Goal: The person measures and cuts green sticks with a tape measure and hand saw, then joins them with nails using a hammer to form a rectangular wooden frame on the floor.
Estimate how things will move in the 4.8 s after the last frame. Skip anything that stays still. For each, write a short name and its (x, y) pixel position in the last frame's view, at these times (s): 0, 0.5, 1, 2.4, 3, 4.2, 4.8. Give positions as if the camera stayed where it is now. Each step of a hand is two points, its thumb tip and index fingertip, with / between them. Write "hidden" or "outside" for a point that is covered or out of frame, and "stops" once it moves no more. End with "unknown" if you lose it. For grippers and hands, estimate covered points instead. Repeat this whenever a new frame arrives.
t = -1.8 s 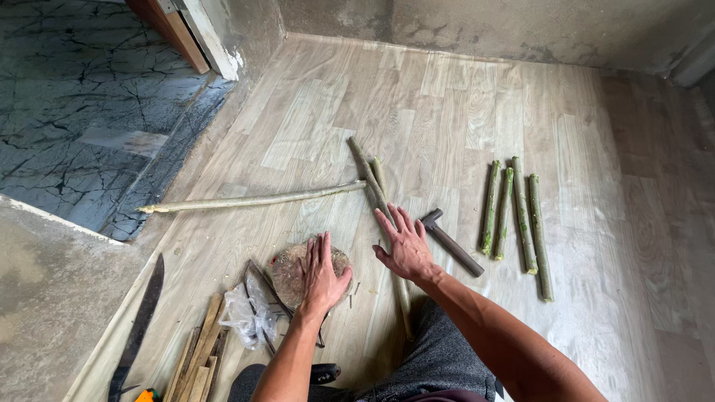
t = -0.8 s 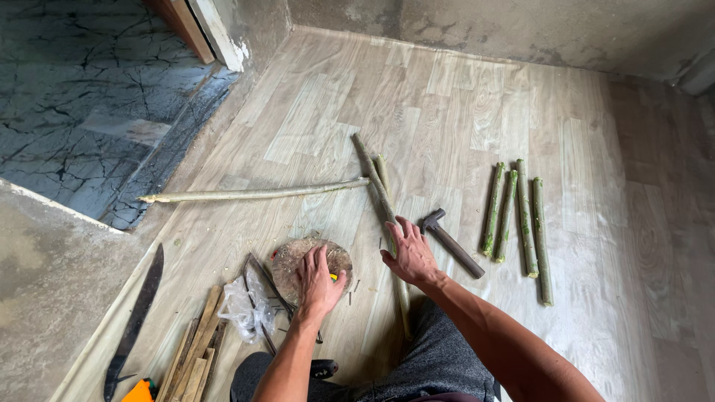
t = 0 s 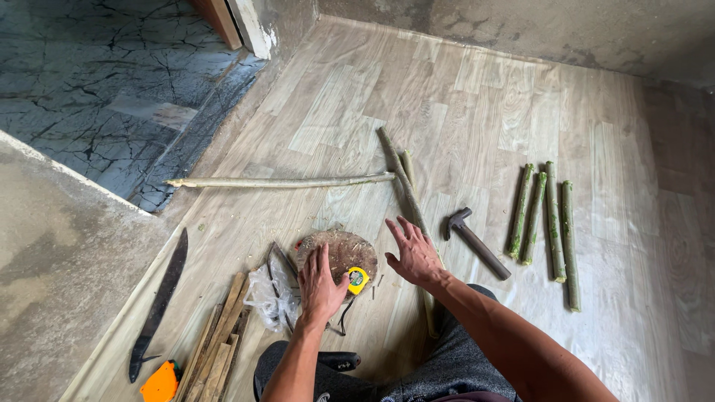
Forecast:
yellow tape measure: (356, 279) (356, 279) (356, 279) (360, 271) (365, 267) (401, 271) (413, 260)
long grey-brown stick: (408, 191) (408, 191) (408, 191) (408, 191) (408, 191) (411, 212) (411, 212)
long pale green stick: (421, 243) (421, 243) (421, 243) (421, 243) (421, 243) (419, 234) (428, 230)
left hand: (347, 275)/(322, 242) (339, 283)/(316, 250) (362, 287)/(343, 252) (365, 295)/(341, 260) (372, 284)/(355, 253) (408, 281)/(386, 266) (454, 298)/(450, 272)
right hand: (387, 257)/(390, 219) (380, 268)/(383, 228) (405, 277)/(415, 240) (373, 282)/(378, 252) (410, 269)/(419, 243) (417, 288)/(424, 294) (504, 244)/(519, 227)

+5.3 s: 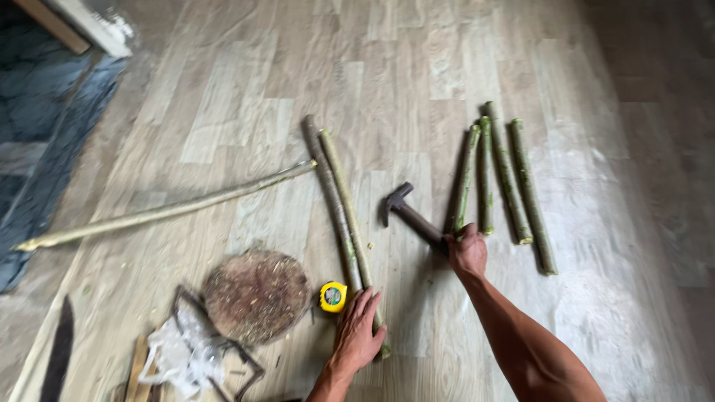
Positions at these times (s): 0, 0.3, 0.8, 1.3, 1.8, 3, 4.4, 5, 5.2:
yellow tape measure: (332, 296) (336, 299) (317, 317) (306, 337) (254, 354) (270, 367) (274, 345) (272, 341) (269, 340)
short green stick: (466, 179) (438, 201) (261, 298) (243, 321) (241, 308) (253, 302) (273, 316) stops
left hand: (383, 327)/(374, 295) (342, 297)/(334, 288) (276, 309)/(275, 313) (256, 339)/(255, 339) (254, 330)/(255, 333) (272, 327)/(268, 325) (281, 353)/(277, 341) (261, 349)/(280, 348) (257, 346)/(277, 341)
right hand: (448, 235)/(464, 233) (418, 234)/(419, 229) (313, 332)/(311, 314) (312, 351)/(315, 313) (268, 371)/(255, 321) (277, 365)/(262, 327) (272, 309)/(268, 321) (271, 302)/(265, 319) (270, 298)/(261, 317)

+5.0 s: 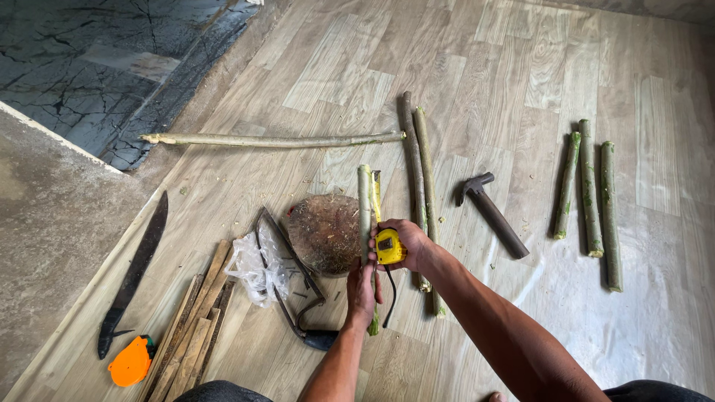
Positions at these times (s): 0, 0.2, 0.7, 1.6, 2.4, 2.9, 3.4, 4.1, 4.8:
yellow tape measure: (389, 247) (389, 245) (385, 246) (387, 244) (382, 301) (384, 291) (388, 284) (406, 270) (449, 269)
short green stick: (366, 249) (364, 248) (369, 253) (372, 253) (290, 235) (279, 231) (282, 233) (307, 238) (305, 246)
left hand: (368, 257)/(378, 264) (365, 254)/(376, 259) (363, 256)/(379, 272) (365, 256)/(380, 271) (311, 227)/(298, 225) (301, 226)/(306, 232) (303, 225)/(304, 230) (310, 239)/(322, 235) (317, 242)/(321, 241)
right hand: (382, 223)/(373, 235) (382, 219)/(372, 232) (373, 221)/(366, 235) (376, 220)/(367, 233) (361, 286)/(364, 300) (361, 278)/(363, 288) (363, 270)/(370, 282) (391, 251)/(389, 262) (472, 233)/(479, 246)

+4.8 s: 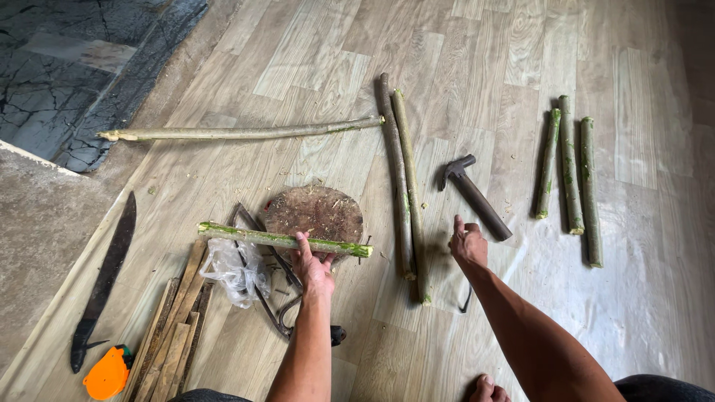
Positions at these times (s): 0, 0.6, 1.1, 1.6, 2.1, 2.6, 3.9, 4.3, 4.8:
yellow tape measure: (435, 253) (468, 250) stops
short green stick: (285, 240) (281, 254) (285, 265) (277, 260) (272, 278) (257, 252) (290, 233) (289, 233) (294, 229)
hand saw with black handle: (268, 274) (268, 274) (268, 274) (268, 274) (265, 281) (290, 237) (360, 169) (367, 171) (369, 161)
left hand: (297, 235)/(302, 234) (295, 243)/(294, 249) (337, 260)/(332, 244) (336, 243)/(335, 228) (335, 256)/(333, 242) (323, 216)/(318, 202) (352, 216)/(349, 205) (358, 208)/(352, 205) (362, 207)/(355, 203)
right hand: (456, 216)/(464, 229) (354, 239)/(352, 242) (345, 244)/(344, 248) (324, 342)/(324, 304) (336, 350)/(317, 318) (340, 293)/(348, 288) (389, 239)/(380, 246) (400, 232)/(395, 261) (406, 224)/(397, 254)

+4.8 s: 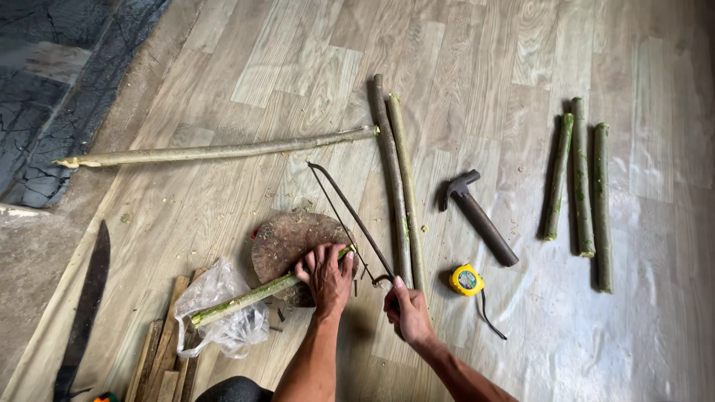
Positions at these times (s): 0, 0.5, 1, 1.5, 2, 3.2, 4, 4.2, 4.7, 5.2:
hand saw with black handle: (355, 226) (357, 236) (344, 223) (344, 223) (352, 227) (344, 215) (353, 226) (340, 211) (339, 210) (352, 229)
right hand: (399, 280)/(389, 311) (402, 288)/(395, 322) (391, 274)/(387, 307) (387, 269)/(387, 303) (398, 278)/(393, 312) (389, 259)/(386, 291) (396, 276)/(392, 310) (382, 255)/(378, 286) (384, 253)/(384, 287) (396, 276)/(394, 310)

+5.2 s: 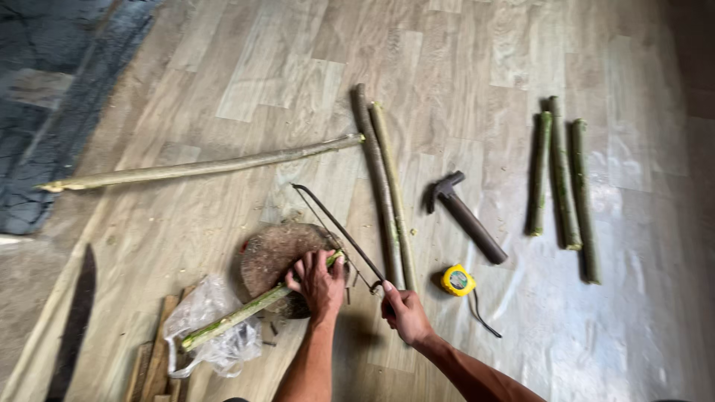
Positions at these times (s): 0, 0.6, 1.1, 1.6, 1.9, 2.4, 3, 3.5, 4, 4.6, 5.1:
short green stick: (264, 300) (265, 298) (265, 297) (263, 295) (267, 291) (267, 292) (262, 295) (266, 300) (289, 281) stops
hand saw with black handle: (341, 236) (330, 221) (334, 222) (340, 233) (329, 213) (331, 213) (332, 219) (383, 230) (381, 233) (445, 210) (483, 213)
left hand: (340, 257)/(331, 254) (343, 257)/(332, 255) (341, 254)/(333, 253) (340, 253)/(331, 253) (339, 252)/(332, 251) (339, 253)/(331, 252) (337, 251)/(329, 251) (343, 274)/(337, 255) (355, 285)/(365, 269) (358, 292)/(358, 269) (351, 277)/(326, 263)
right hand: (388, 281)/(388, 316) (375, 264)/(377, 298) (380, 274)/(380, 308) (388, 286)/(389, 320) (374, 266)/(374, 298) (376, 259)/(375, 292) (377, 257)/(377, 288) (399, 286)/(415, 287) (399, 302)/(414, 285) (442, 269)/(455, 273) (468, 269)/(479, 266)

